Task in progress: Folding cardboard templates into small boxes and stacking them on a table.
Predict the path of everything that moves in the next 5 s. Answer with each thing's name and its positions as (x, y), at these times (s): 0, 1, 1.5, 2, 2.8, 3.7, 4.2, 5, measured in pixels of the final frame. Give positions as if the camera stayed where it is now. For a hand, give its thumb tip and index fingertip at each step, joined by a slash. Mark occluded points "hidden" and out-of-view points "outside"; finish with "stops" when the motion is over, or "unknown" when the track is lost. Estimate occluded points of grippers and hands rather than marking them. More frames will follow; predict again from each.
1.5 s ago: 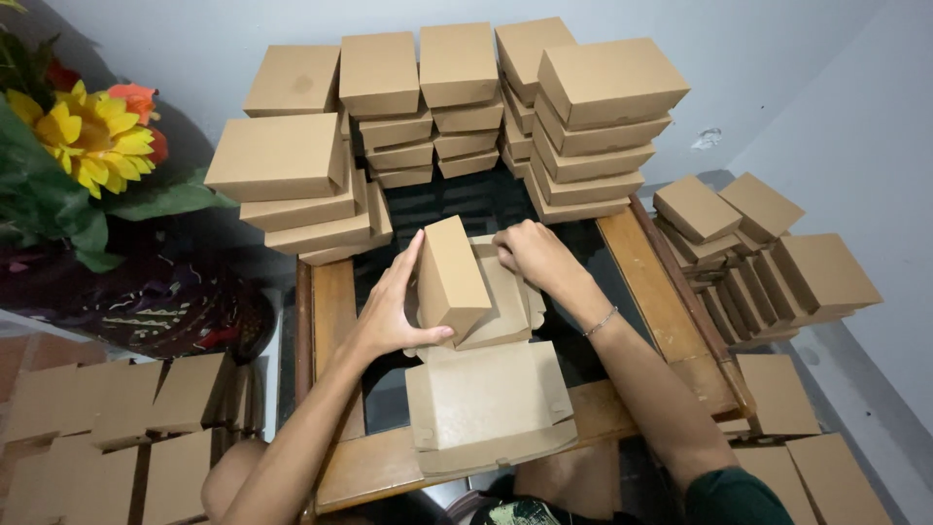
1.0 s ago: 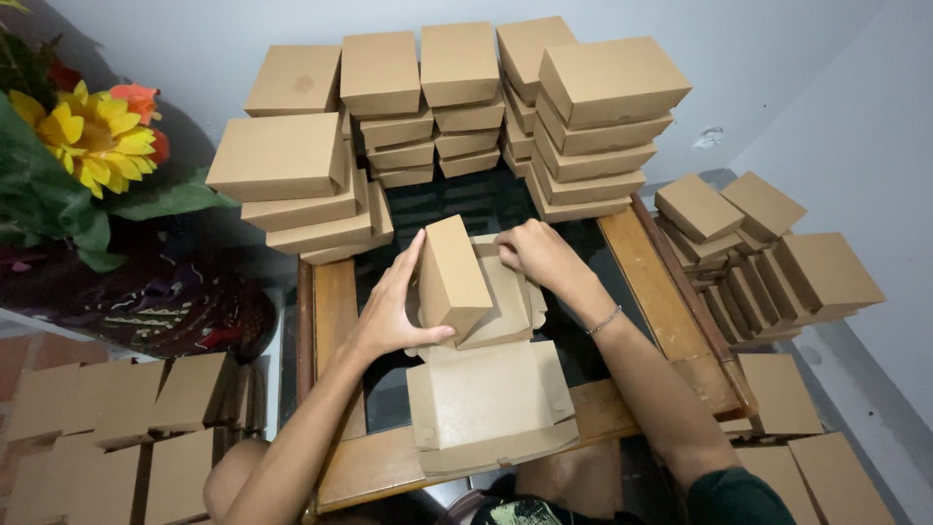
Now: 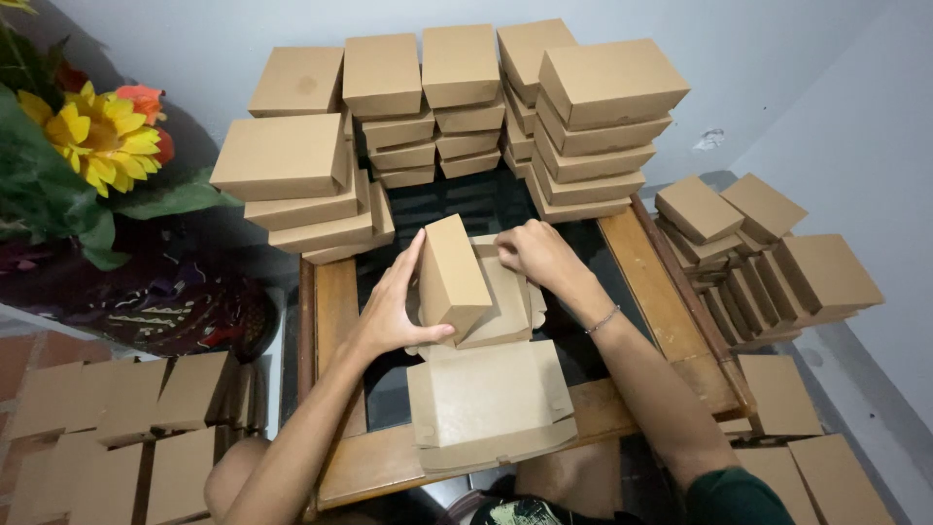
brown cardboard clamshell box: (472, 284) (473, 285) (474, 286) (473, 285) (471, 285) (436, 253) (462, 225) (468, 253)
left hand: (454, 335)/(423, 227) (452, 338)/(422, 231) (452, 338)/(422, 231) (452, 338)/(423, 231) (450, 338)/(416, 229) (434, 308)/(339, 218) (462, 278)/(363, 197) (478, 314)/(421, 210)
right hand: (504, 252)/(506, 258) (501, 252)/(498, 250) (502, 256)/(506, 260) (503, 254)/(502, 258) (497, 252)/(494, 250) (516, 221)/(516, 237) (527, 246)/(538, 189) (510, 313)/(481, 233)

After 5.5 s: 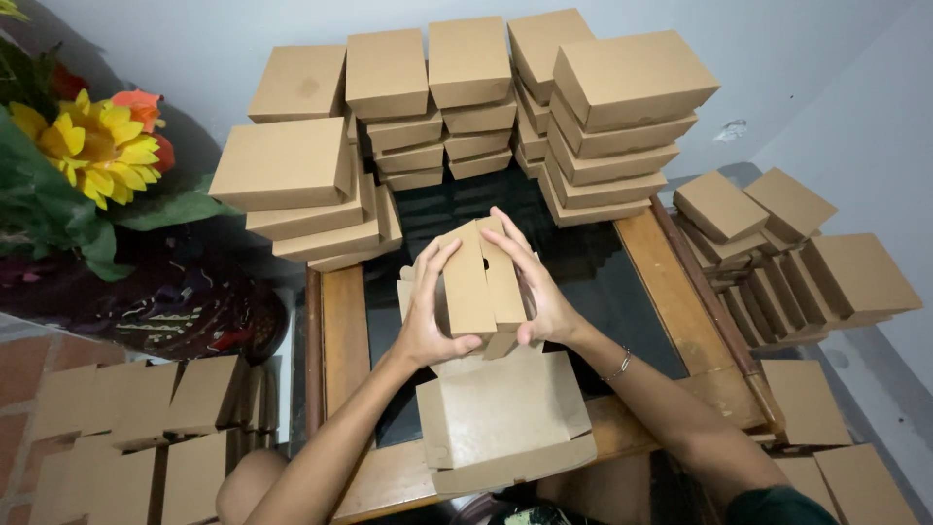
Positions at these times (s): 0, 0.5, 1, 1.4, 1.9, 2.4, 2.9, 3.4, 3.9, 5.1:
brown cardboard clamshell box: (481, 284) (481, 284) (479, 289) (476, 287) (476, 289) (469, 306) (477, 286) (475, 287) (479, 284) (467, 304)
left hand: (487, 350)/(458, 241) (484, 344)/(461, 243) (487, 337)/(479, 281) (488, 327)/(481, 293) (474, 335)/(473, 285) (438, 261)/(438, 254) (425, 317)/(426, 236) (486, 313)/(479, 297) (488, 317)/(491, 313) (442, 265)/(436, 251)
right hand: (525, 359)/(481, 232) (500, 353)/(477, 240) (492, 352)/(473, 246) (500, 346)/(481, 243) (509, 348)/(484, 244) (490, 367)/(469, 254) (518, 308)/(503, 216) (497, 340)/(489, 237) (496, 337)/(494, 232) (491, 362)/(473, 249)

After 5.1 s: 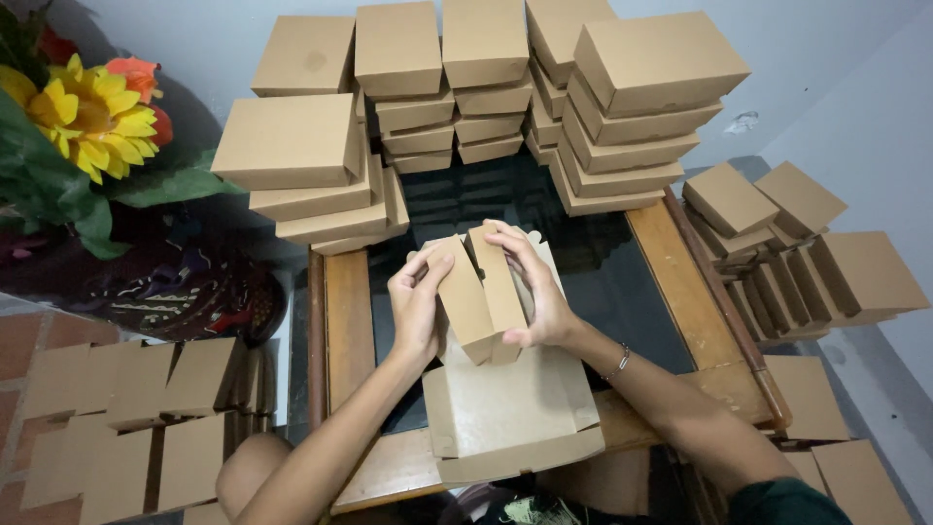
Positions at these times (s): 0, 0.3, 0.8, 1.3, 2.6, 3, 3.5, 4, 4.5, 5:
brown cardboard clamshell box: (477, 293) (480, 293) (482, 284) (474, 250) (483, 240) (481, 239) (473, 238) stops
left hand: (451, 252)/(445, 237) (461, 253)/(454, 234) (472, 242)/(448, 226) (470, 260)/(417, 210) (482, 274)/(440, 218) (469, 267)/(442, 227) (449, 268)/(448, 224) (473, 272)/(429, 213) (470, 266)/(436, 225) (468, 275)/(454, 229)
right hand: (502, 353)/(485, 237) (497, 356)/(479, 238) (543, 244)/(499, 218) (508, 258)/(523, 203) (494, 270)/(540, 201) (497, 261)/(529, 201) (490, 263)/(503, 218) (507, 258)/(545, 196) (498, 257)/(534, 195) (489, 268)/(501, 213)

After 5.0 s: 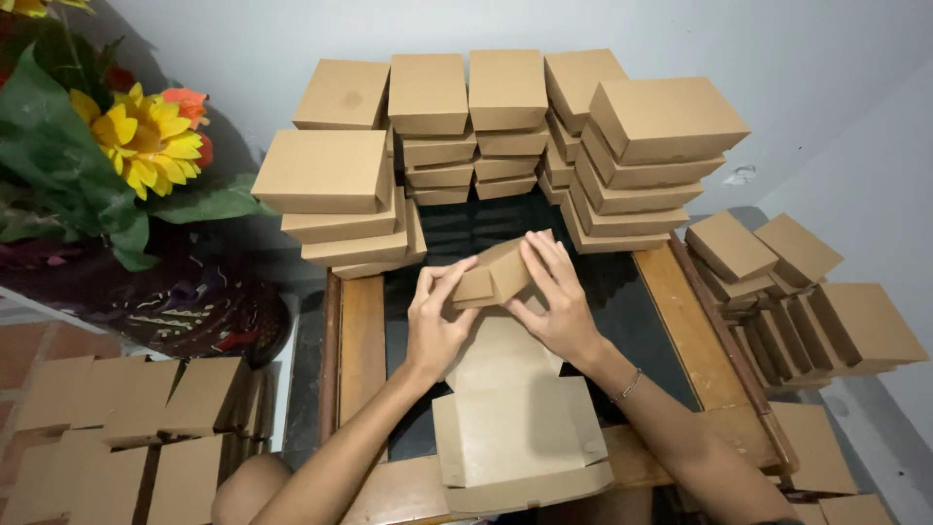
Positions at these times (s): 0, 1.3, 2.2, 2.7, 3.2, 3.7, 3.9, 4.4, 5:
brown cardboard clamshell box: (491, 274) (488, 273) (490, 262) (494, 249) (491, 248) (487, 234) (493, 227) (492, 226) (485, 223)
left hand: (483, 302)/(473, 257) (471, 297)/(463, 263) (462, 281)/(426, 228) (476, 290)/(431, 234) (470, 293)/(428, 242) (466, 276)/(435, 230) (467, 269)/(443, 226) (459, 259)/(452, 245) (463, 290)/(447, 249)
right hand: (503, 297)/(518, 245) (516, 291)/(526, 252) (521, 290)/(548, 240) (532, 283)/(552, 245) (532, 283)/(550, 246) (539, 264)/(540, 243) (544, 259)/(547, 246) (537, 259)/(540, 238) (521, 276)/(519, 249)

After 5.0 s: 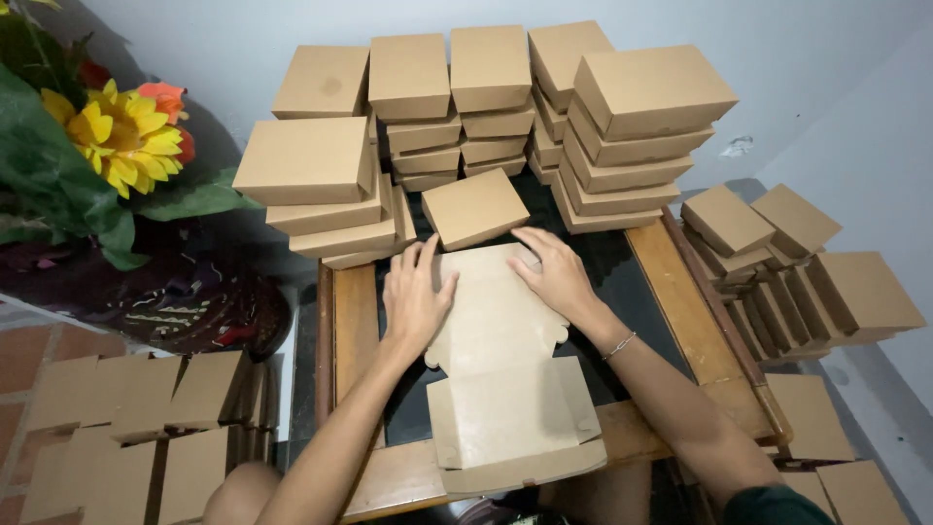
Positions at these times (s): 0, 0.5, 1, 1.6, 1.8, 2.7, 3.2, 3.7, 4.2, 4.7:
left hand: (454, 277)/(435, 236) (459, 277)/(445, 258) (460, 276)/(449, 241) (462, 275)/(448, 250) (463, 275)/(451, 249) (478, 273)/(481, 238) (483, 273)/(479, 245) (476, 272)/(475, 243) (438, 274)/(452, 266) (450, 265)/(456, 265)
right hand: (512, 260)/(509, 233) (512, 255)/(526, 222) (514, 253)/(516, 226) (505, 265)/(507, 241) (501, 271)/(503, 242) (499, 266)/(500, 237) (501, 265)/(501, 240) (505, 268)/(504, 239) (522, 266)/(516, 256) (529, 273)/(519, 276)

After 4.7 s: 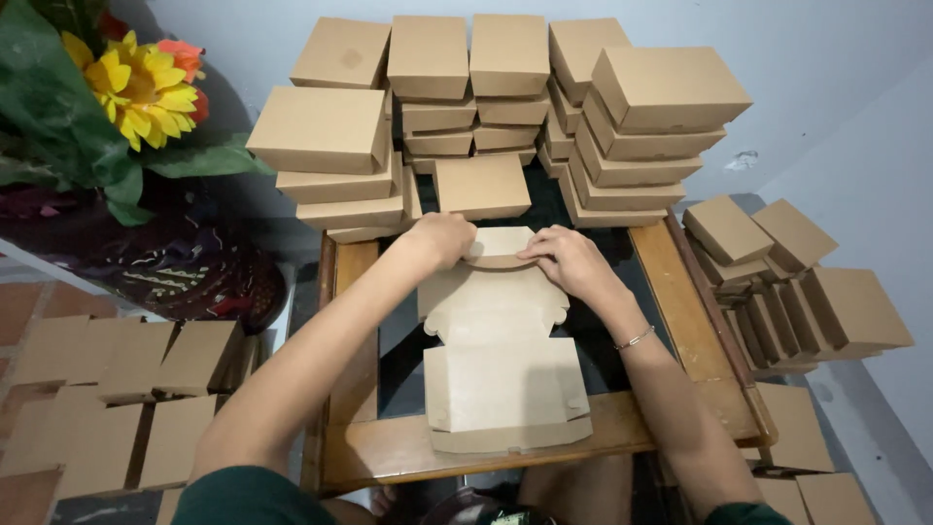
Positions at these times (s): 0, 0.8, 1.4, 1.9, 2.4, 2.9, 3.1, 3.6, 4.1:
left hand: (453, 249)/(459, 249) (483, 290)/(478, 287) (552, 334)/(543, 287) (551, 333)/(542, 289) (551, 334)/(540, 289) (549, 337)/(537, 297) (550, 334)/(530, 300) (557, 331)/(525, 286) (506, 278)/(492, 285)
right hand: (532, 260)/(522, 263) (544, 271)/(531, 268) (531, 263)/(534, 256) (508, 257)/(512, 243) (478, 258)/(481, 249) (456, 259)/(463, 247) (451, 259)/(458, 250) (487, 255)/(499, 243) (544, 243)/(546, 249)

